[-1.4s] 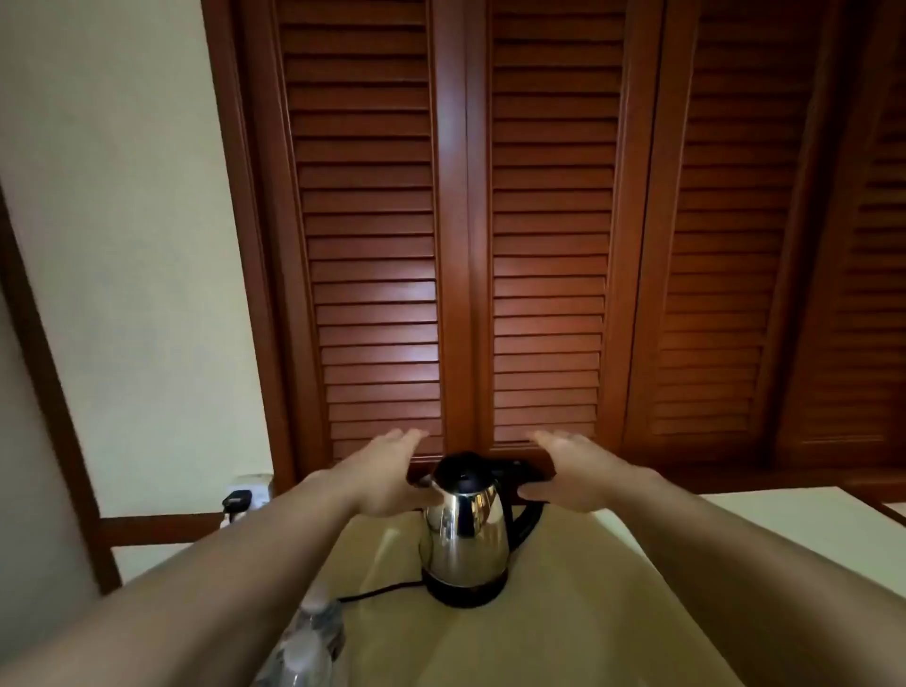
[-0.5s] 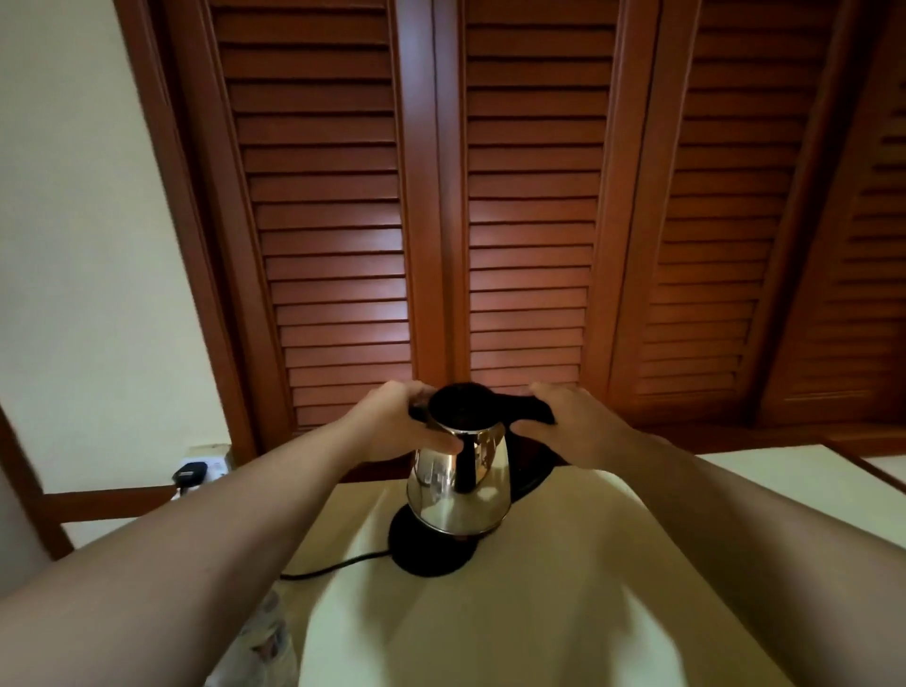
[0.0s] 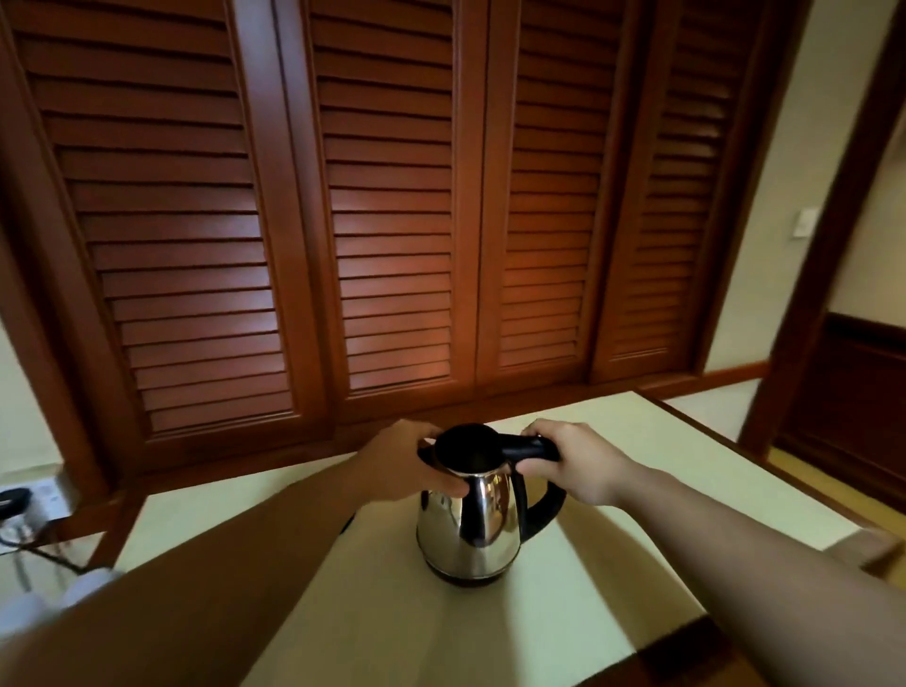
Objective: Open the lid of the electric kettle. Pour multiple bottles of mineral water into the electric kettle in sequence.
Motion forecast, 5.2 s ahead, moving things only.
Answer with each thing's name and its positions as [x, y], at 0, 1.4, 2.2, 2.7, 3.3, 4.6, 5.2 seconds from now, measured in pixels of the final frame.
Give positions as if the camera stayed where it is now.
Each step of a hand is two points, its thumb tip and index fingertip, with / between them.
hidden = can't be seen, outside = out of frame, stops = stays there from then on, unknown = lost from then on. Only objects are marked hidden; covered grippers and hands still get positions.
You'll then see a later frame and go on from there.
stainless steel electric kettle: [470, 507] [493, 526] stops
small plastic water bottle: hidden hidden outside outside [246, 656] [428, 572] [398, 530]
white bottle cap: hidden hidden outside outside [251, 580] [497, 515] [511, 621]
left hand: [465, 492]/[458, 448] [490, 514]/[462, 476] outside outside outside/[217, 653] [472, 618]/[452, 582] [431, 568]/[411, 537]
right hand: [519, 465]/[524, 452] [549, 521]/[571, 432] outside/[275, 628] outside [215, 616]/[256, 607] [511, 543]/[493, 518] [552, 581]/[562, 566]

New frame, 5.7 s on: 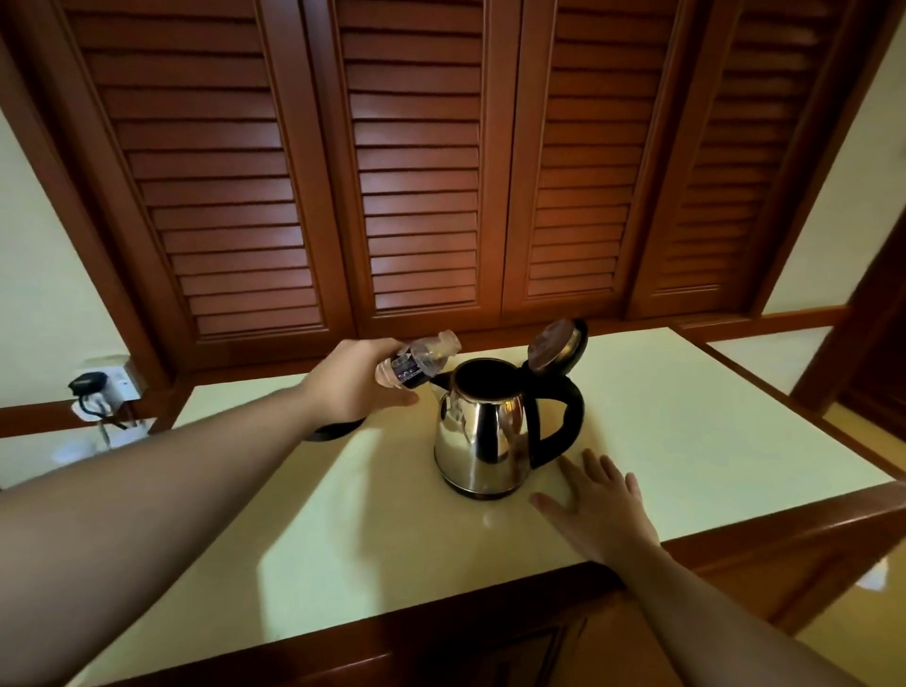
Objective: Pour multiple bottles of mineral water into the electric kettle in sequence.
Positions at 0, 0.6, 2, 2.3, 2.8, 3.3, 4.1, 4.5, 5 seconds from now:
small plastic water bottle: [411, 365] [408, 336] [433, 330] [438, 332] [448, 331] [407, 380] [464, 490] [635, 488] [741, 442]
white bottle cap: [494, 517] hidden hidden hidden hidden hidden [523, 478] [682, 465] [778, 428]
left hand: [416, 400]/[413, 359] [400, 364]/[411, 328] [412, 346]/[441, 306] [418, 344]/[450, 314] [432, 337]/[469, 304] [409, 409]/[401, 371] [456, 518]/[465, 467] [632, 512]/[613, 463] [717, 467]/[706, 422]
right hand: [538, 492]/[561, 451] [539, 491]/[561, 452] [539, 491]/[562, 454] [538, 491]/[562, 453] [539, 491]/[563, 453] [480, 519]/[500, 511] [526, 489]/[515, 462] [679, 460]/[676, 467] [766, 406]/[762, 437]

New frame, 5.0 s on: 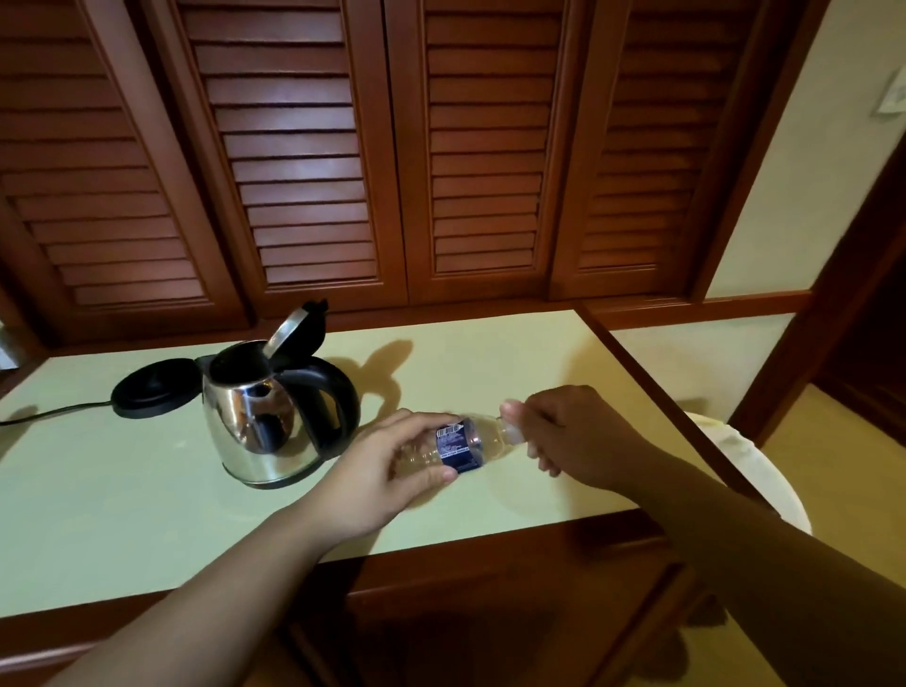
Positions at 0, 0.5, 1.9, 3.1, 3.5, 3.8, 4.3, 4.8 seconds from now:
small plastic water bottle: [457, 445] [527, 400] [649, 368] stops
white bottle cap: [512, 429] [572, 369] [663, 333] stops
white bottle cap: hidden hidden hidden outside outside outside [2, 451] [25, 442]
left hand: [452, 470]/[459, 418] [532, 431]/[521, 385] [389, 510]/[390, 475] outside outside [43, 531]/[31, 510] [52, 529]/[58, 490] [63, 528]/[59, 493]
right hand: [504, 404]/[519, 437] [551, 371]/[573, 388] [447, 468]/[456, 428] [32, 571]/[76, 512] [42, 507]/[70, 485] outside outside outside

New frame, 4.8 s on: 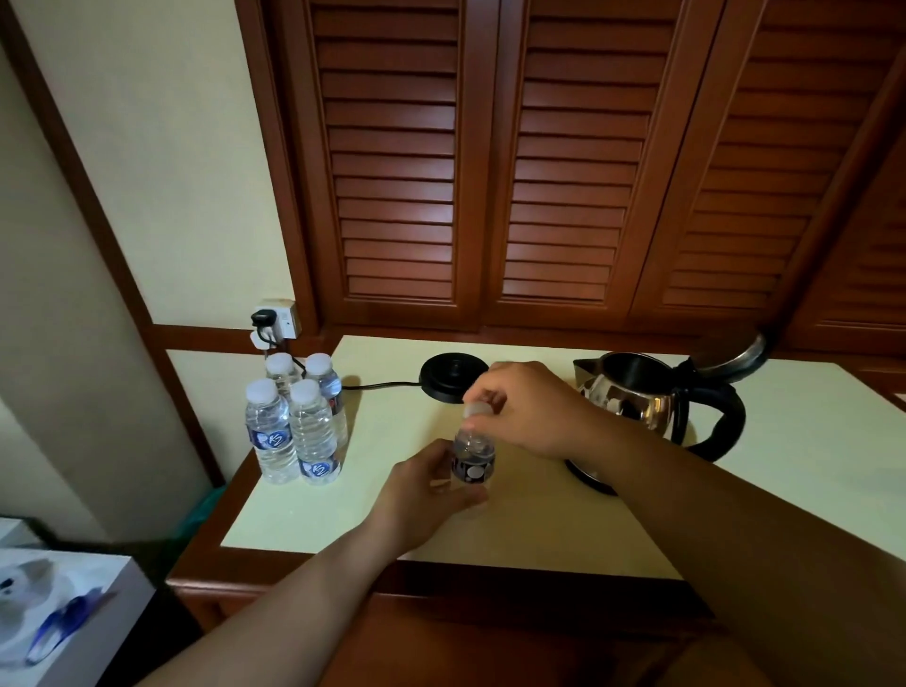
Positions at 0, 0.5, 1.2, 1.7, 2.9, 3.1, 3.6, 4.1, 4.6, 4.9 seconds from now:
small plastic water bottle: [473, 456] [477, 456] [533, 421] [573, 351] [598, 322] [601, 320] [609, 318] [619, 321] [626, 304] [597, 320]
white bottle cap: [478, 412] [565, 489] [574, 510] stops
left hand: [484, 494]/[471, 461] [493, 488]/[472, 452] [543, 449]/[526, 415] [563, 384]/[558, 344] [574, 345]/[587, 297] [577, 344]/[591, 296] [582, 340]/[599, 294] [586, 345]/[600, 301] [596, 325]/[608, 278] [580, 354]/[563, 310]
right hand: [464, 422]/[463, 403] [562, 488]/[566, 495] [652, 512]/[675, 473] [657, 509]/[678, 470] [661, 507]/[680, 469] [661, 507]/[680, 468] [663, 506]/[680, 468] [663, 505]/[680, 468] [663, 507]/[680, 471] [666, 502]/[678, 488]

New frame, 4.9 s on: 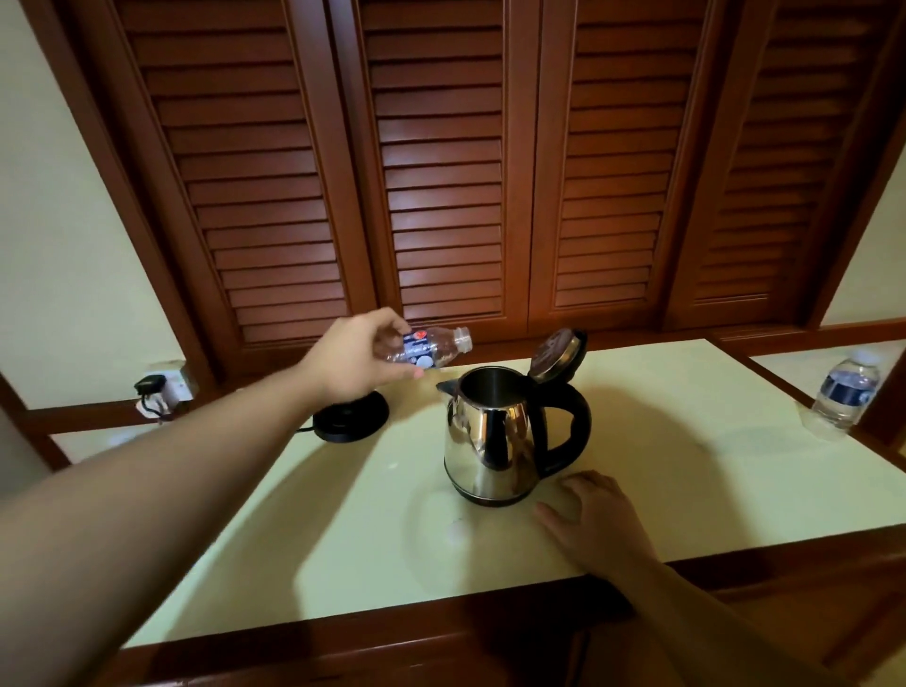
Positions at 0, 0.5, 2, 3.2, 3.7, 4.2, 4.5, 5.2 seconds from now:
small plastic water bottle: [422, 348] [361, 504] [724, 461] [895, 421] stops
small plastic water bottle: [175, 515] [175, 515] [175, 515] [175, 515] [175, 515] [175, 515] [175, 515] [197, 496]
white bottle cap: [460, 528] [464, 525] [780, 451] outside outside stops
white bottle cap: [144, 468] [144, 468] [144, 468] [144, 468] [144, 468] [144, 468] [144, 468] [182, 454]
left hand: [424, 380]/[407, 340] [369, 540]/[365, 488] [767, 491]/[738, 439] [742, 487]/[702, 455] [705, 496]/[677, 459] [414, 567]/[414, 531] [263, 599]/[267, 562] [245, 509]/[195, 509]
right hand: [536, 505]/[555, 487] [447, 530]/[464, 529] [793, 443]/[791, 455] [904, 388]/outside [776, 463]/[772, 430] [458, 561]/[452, 521] [345, 572]/[351, 527] [357, 562]/[359, 525]

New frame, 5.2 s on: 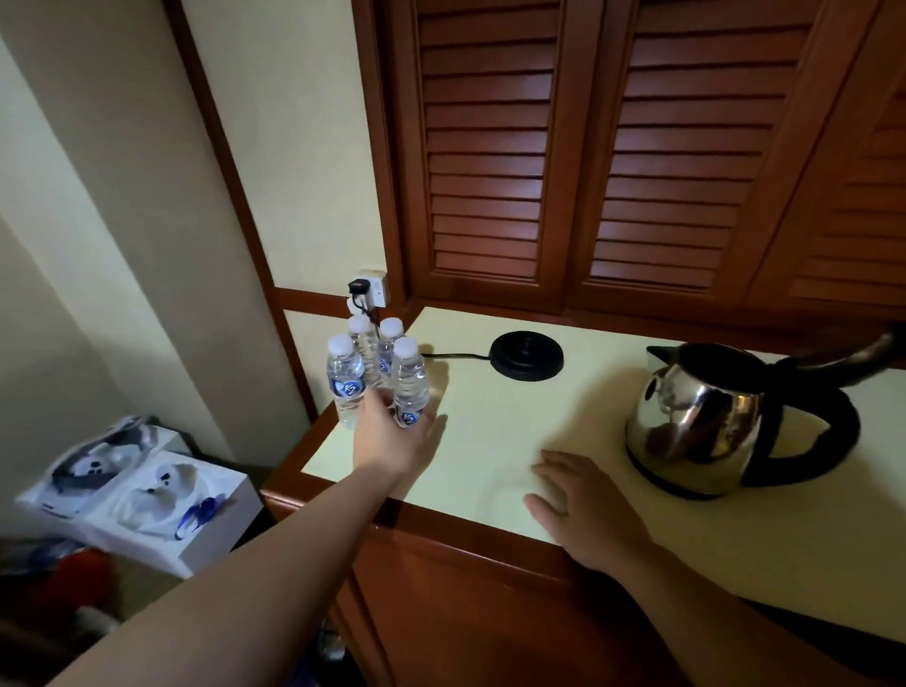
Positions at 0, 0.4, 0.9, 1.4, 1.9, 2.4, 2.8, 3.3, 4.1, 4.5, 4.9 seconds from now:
small plastic water bottle: [409, 385] [487, 392] [541, 418] [545, 421] [548, 418] [551, 421] [587, 429] [616, 430] [670, 336] [668, 327] [667, 325]
white bottle cap: [405, 347] [487, 353] [549, 376] [553, 380] [557, 376] [583, 377] [692, 510] [724, 528] stops
left hand: [439, 409]/[401, 396] [502, 425]/[475, 388] [556, 448]/[545, 409] [555, 453]/[552, 419] [555, 451]/[553, 416] [561, 451]/[558, 416] [595, 458]/[588, 418] [626, 454]/[615, 419] [656, 363]/[683, 314] [650, 356]/[681, 304] [648, 353]/[681, 303]
right hand: [528, 491]/[530, 459] [554, 467]/[562, 441] [535, 381]/[553, 363] [550, 384]/[545, 382] [547, 381]/[539, 353] [576, 378]/[574, 364] [678, 513]/[682, 506] [735, 521]/[763, 503] [743, 514]/[770, 486] stops

